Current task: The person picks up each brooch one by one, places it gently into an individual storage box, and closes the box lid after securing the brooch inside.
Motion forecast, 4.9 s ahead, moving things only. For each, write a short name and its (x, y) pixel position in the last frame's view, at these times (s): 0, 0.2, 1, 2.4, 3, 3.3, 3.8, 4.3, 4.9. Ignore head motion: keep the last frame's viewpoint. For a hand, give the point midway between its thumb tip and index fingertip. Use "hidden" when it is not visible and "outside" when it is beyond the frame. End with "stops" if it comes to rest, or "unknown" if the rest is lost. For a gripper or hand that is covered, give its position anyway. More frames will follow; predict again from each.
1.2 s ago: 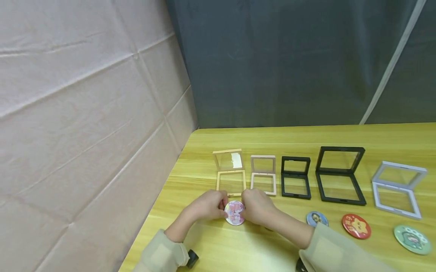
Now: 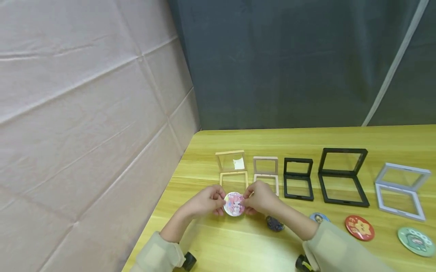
pink cartoon brooch: (234, 204) (234, 200) (232, 189) stops
left hand: (225, 204) (225, 199) (224, 189) stops
right hand: (242, 206) (242, 202) (240, 189) (239, 185) stops

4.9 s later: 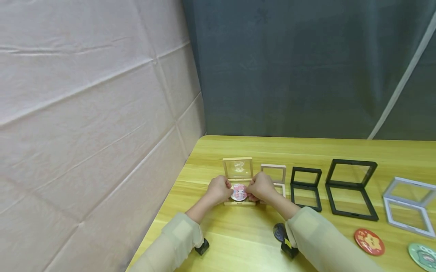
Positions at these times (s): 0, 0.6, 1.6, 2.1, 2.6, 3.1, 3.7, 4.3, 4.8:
left hand: (231, 193) (227, 185) (227, 167) (228, 172) (229, 181) (230, 184) (232, 188) stops
right hand: (247, 193) (255, 195) (252, 207) stops

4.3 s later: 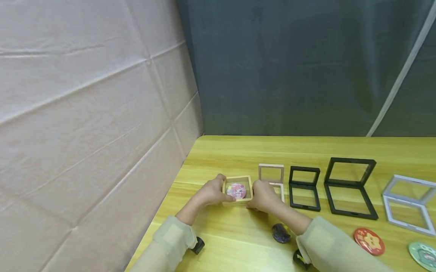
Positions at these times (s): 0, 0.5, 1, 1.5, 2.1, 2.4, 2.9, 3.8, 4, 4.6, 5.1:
dark blue and yellow brooch: (281, 233) (281, 233) (281, 233) (281, 233) (281, 233) (281, 233) (281, 233) (281, 233) (280, 231) (276, 225) (274, 213)
left hand: (230, 190) (231, 191) (231, 191) (230, 191) (231, 190) (249, 209) (270, 229) (275, 238) (274, 236) (271, 229) (270, 216)
right hand: (250, 207) (250, 207) (250, 207) (252, 204) (273, 206) (284, 215) (289, 229) (290, 237) (290, 236) (285, 231) (282, 220)

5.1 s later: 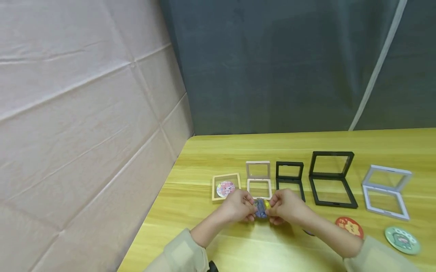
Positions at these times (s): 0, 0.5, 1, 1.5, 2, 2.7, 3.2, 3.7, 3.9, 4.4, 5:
dark blue and yellow brooch: (262, 208) (260, 201) (259, 195) (258, 190) (259, 188) stops
left hand: (257, 210) (255, 202) (254, 197) (253, 193) (253, 190) stops
right hand: (269, 214) (267, 205) (265, 199) (265, 194) stops

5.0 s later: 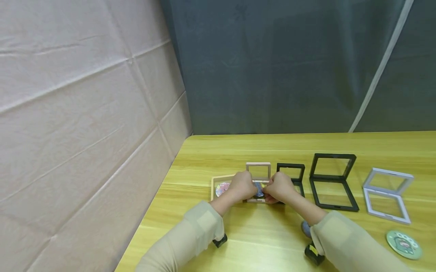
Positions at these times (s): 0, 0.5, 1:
left hand: (252, 191) (249, 184) (251, 163)
right hand: (265, 193) (271, 197) (269, 203)

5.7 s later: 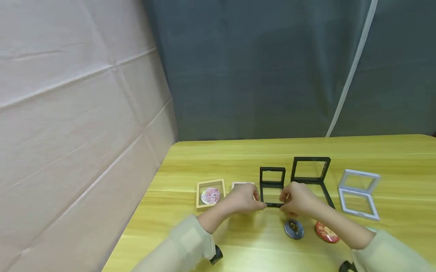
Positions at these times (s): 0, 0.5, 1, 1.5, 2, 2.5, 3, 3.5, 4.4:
light blue portrait brooch: (294, 229) (295, 229) (294, 229) (291, 229) (288, 227) (283, 214) (280, 200) (276, 193) (274, 191)
left hand: (262, 208) (285, 230) (287, 231) (284, 232) (280, 231) (278, 215) (277, 200) (271, 193) (267, 194)
right hand: (282, 209) (302, 228) (299, 231) (298, 231) (295, 230) (291, 218) (287, 205) (283, 196) (281, 195)

